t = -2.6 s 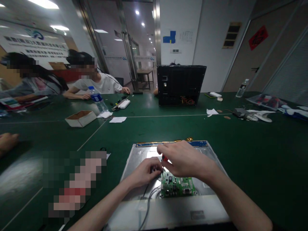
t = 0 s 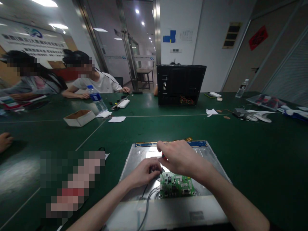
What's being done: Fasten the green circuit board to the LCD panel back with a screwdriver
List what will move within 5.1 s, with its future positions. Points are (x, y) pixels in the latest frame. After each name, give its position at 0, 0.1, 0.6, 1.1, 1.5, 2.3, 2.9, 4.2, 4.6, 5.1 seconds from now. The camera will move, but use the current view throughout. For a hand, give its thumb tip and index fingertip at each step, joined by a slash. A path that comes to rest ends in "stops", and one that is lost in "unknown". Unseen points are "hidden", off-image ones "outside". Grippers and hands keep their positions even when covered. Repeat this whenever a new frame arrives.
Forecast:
right hand: (160, 157)/(160, 152) (161, 159)/(160, 153) (168, 166)/(160, 162) (158, 164)/(162, 160) (160, 161)/(162, 156) (164, 162)/(162, 156) (162, 157)/(164, 156) (164, 157)/(165, 154) (159, 162)/(164, 157) (164, 159)/(162, 154)

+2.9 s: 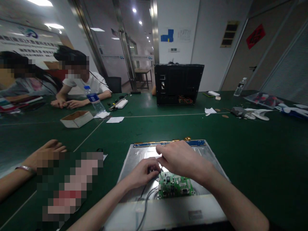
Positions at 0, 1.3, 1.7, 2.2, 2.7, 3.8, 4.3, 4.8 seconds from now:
right hand: (160, 158)/(162, 156) (162, 157)/(163, 154) (157, 162)/(162, 158) (162, 159)/(160, 155) (157, 166)/(160, 157) (157, 160)/(162, 157) stops

